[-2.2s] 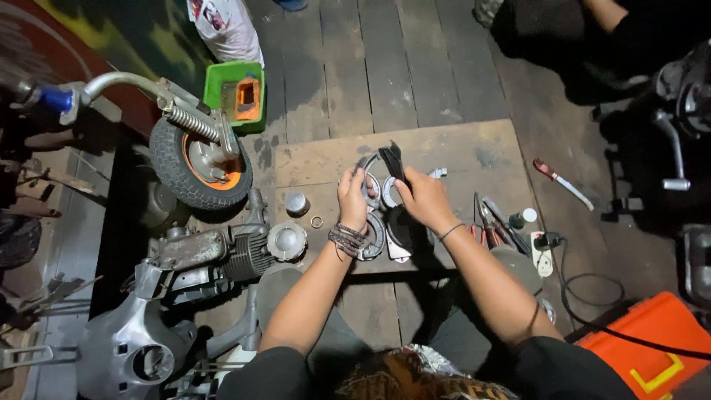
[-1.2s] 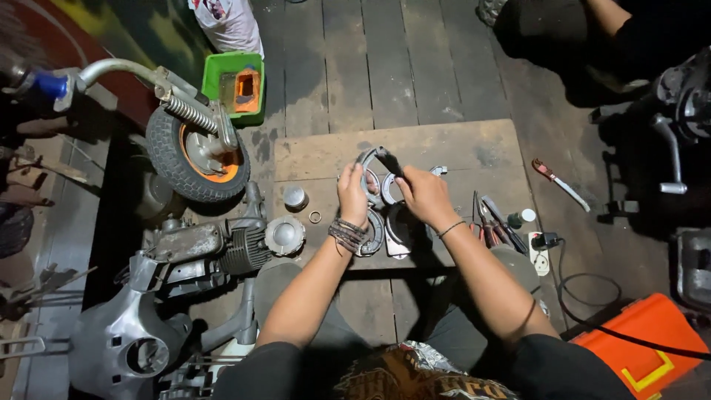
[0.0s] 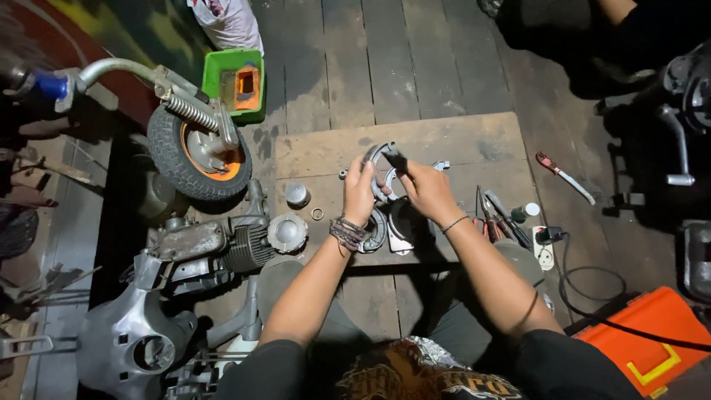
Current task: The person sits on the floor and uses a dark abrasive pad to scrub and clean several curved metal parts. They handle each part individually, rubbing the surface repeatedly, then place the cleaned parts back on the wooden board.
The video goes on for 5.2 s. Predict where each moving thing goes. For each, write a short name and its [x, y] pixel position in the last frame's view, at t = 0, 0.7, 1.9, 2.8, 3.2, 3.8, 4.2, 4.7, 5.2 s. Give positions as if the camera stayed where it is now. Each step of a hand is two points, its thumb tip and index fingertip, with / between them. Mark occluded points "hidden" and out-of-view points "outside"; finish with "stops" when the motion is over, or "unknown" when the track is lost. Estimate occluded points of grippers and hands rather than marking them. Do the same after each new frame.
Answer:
dark abrasive pad: [397, 162] [394, 169] [393, 172] [395, 168] [393, 170] [393, 173] [391, 177] [394, 176] [390, 180]
left hand: [367, 161]/[374, 156] [369, 168]/[373, 158] [372, 170]/[377, 160] [364, 162]/[369, 157] [362, 161]/[371, 158] [373, 167]/[382, 167] [374, 165]/[385, 166] [373, 168]/[384, 168] [369, 163]/[378, 159]

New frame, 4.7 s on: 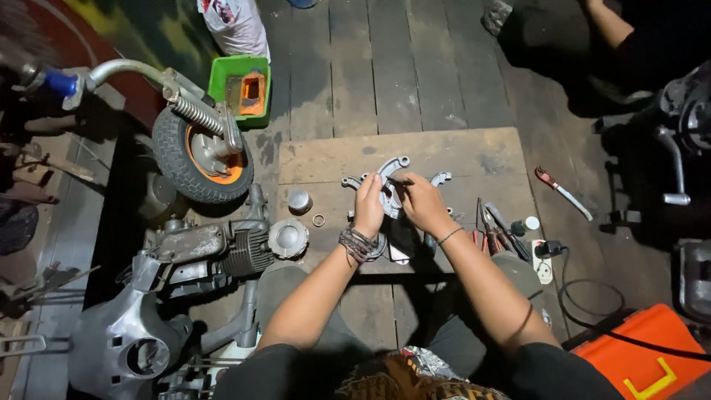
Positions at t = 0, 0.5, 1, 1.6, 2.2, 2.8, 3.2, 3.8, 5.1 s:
left hand: [377, 175]/[387, 175] [373, 169]/[382, 166] [368, 171]/[378, 171] [373, 169]/[384, 164] [365, 167]/[377, 157] [375, 172]/[385, 159] [374, 171]/[383, 161] [360, 176]/[376, 170] [362, 174]/[375, 167]
right hand: [400, 191]/[395, 185] [401, 191]/[399, 188] [403, 191]/[399, 190] [403, 194]/[393, 190] [410, 194]/[402, 187] [400, 202]/[390, 199] [401, 200]/[392, 197] [408, 196]/[400, 190] [404, 197]/[398, 190]

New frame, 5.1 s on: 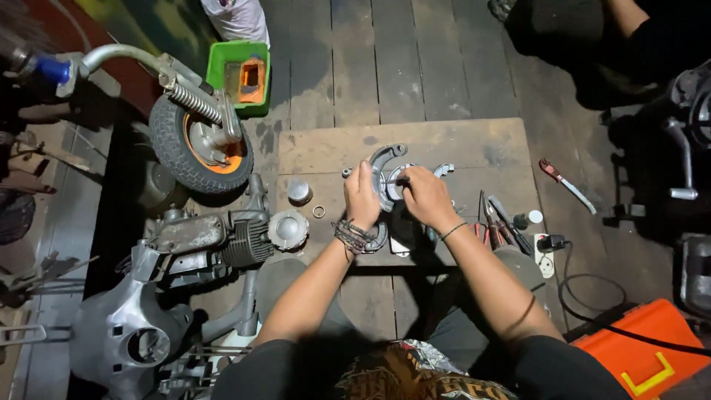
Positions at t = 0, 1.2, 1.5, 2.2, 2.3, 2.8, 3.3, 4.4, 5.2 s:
curved metal brake shoe: [375, 170] [381, 172] [381, 172] [379, 172] [372, 165] [368, 164] [372, 166] [364, 161] [368, 156]
dark abrasive pad: [400, 182] [400, 173] [400, 173] [401, 169] [395, 169] [393, 166] [398, 161] [392, 166] [394, 158]
left hand: [364, 164]/[378, 157] [370, 169]/[384, 174] [369, 168]/[383, 172] [369, 169]/[379, 168] [362, 164]/[374, 162] [360, 161]/[361, 154] [373, 165]/[365, 156] [369, 160]/[359, 150] [372, 160]/[358, 146]
right hand: [407, 188]/[401, 182] [409, 178]/[404, 172] [406, 180]/[400, 175] [406, 178]/[401, 176] [404, 181]/[402, 179] [402, 183]/[404, 187] [405, 179]/[408, 184] [400, 184]/[402, 189] [408, 179]/[402, 159]

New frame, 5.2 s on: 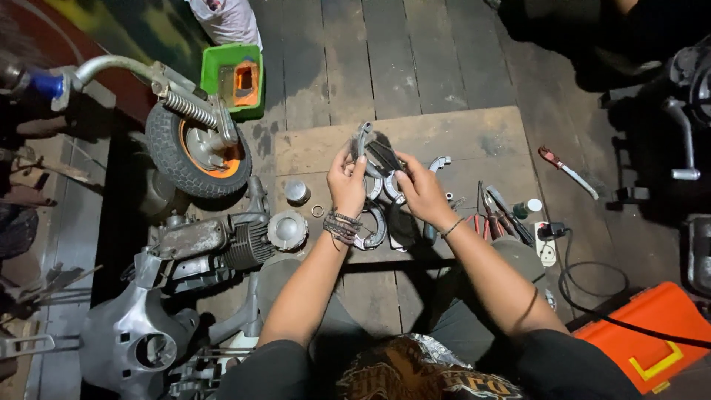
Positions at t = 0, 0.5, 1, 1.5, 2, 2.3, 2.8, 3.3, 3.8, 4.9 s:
curved metal brake shoe: [360, 152] [365, 155] [366, 159] [370, 164] [369, 162] [363, 162] [361, 159] [371, 161] [391, 171] [370, 213]
dark abrasive pad: [384, 153] [426, 135] [458, 158] [457, 159] [459, 161] [454, 158] [457, 150] [451, 150] [478, 165] [443, 226]
left hand: [364, 157]/[350, 143] [366, 157]/[355, 143] [375, 168]/[359, 154] [375, 175]/[365, 161] [380, 173]/[364, 161] [379, 168]/[361, 158] [379, 162]/[358, 154] [382, 168]/[367, 154] [398, 181]/[388, 165] [387, 215]/[374, 208]
right hand: [400, 174]/[392, 153] [425, 148]/[425, 160] [434, 145]/[411, 161] [397, 161]/[403, 165] [403, 159]/[400, 161] [406, 155]/[404, 160] [409, 154]/[407, 157] [403, 160]/[401, 162] [435, 146]/[428, 149] [393, 220]/[391, 211]

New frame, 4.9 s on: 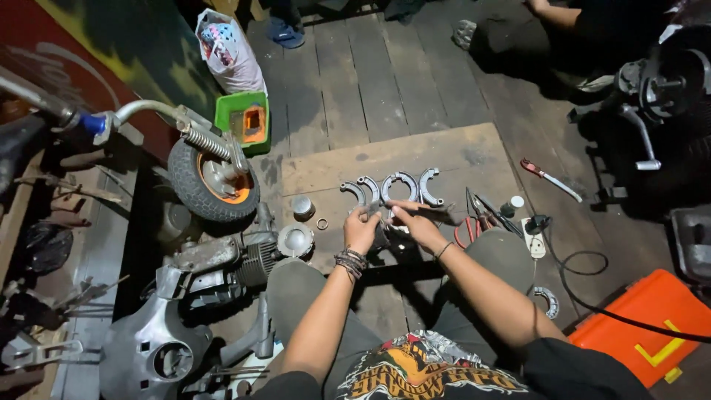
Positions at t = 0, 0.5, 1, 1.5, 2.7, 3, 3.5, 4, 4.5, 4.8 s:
dark abrasive pad: [431, 212] [434, 206] [438, 199] [447, 190] [445, 192] [445, 189] [438, 199] [437, 197] [432, 192] [441, 192]
left hand: [383, 211]/[372, 209] [374, 205]/[364, 202] [382, 202]/[371, 199] [384, 202]/[376, 196] [383, 199]/[376, 195] [384, 201]/[374, 199] [386, 203]/[375, 199] [372, 194]/[360, 193] [376, 198]/[362, 191] [380, 199]/[370, 195]
right hand: [388, 211]/[386, 204] [389, 208]/[383, 207] [399, 200]/[400, 206] [403, 188]/[398, 186] [405, 192]/[397, 191] [404, 186]/[399, 183] [396, 191]/[390, 190] [390, 203]/[386, 204] [391, 204]/[391, 204] [395, 197]/[393, 197]

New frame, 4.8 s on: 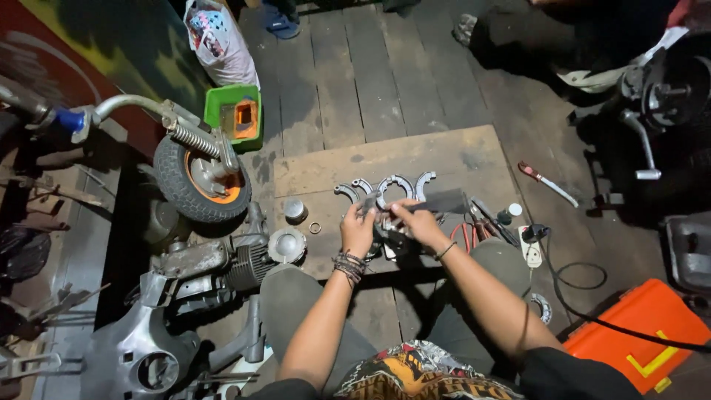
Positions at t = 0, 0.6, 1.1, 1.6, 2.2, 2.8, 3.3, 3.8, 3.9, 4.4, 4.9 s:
dark abrasive pad: [439, 203] [442, 208] [436, 212] [432, 215] [432, 212] [434, 211] [429, 220] [428, 218] [428, 225] [427, 225] [423, 229]
right hand: [390, 207]/[388, 206] [397, 206]/[394, 204] [387, 211]/[386, 212] [385, 211]/[385, 212] [390, 210]/[385, 207] [390, 207]/[384, 204] [379, 220]/[375, 218] [387, 210]/[380, 207] [385, 215]/[377, 210] stops

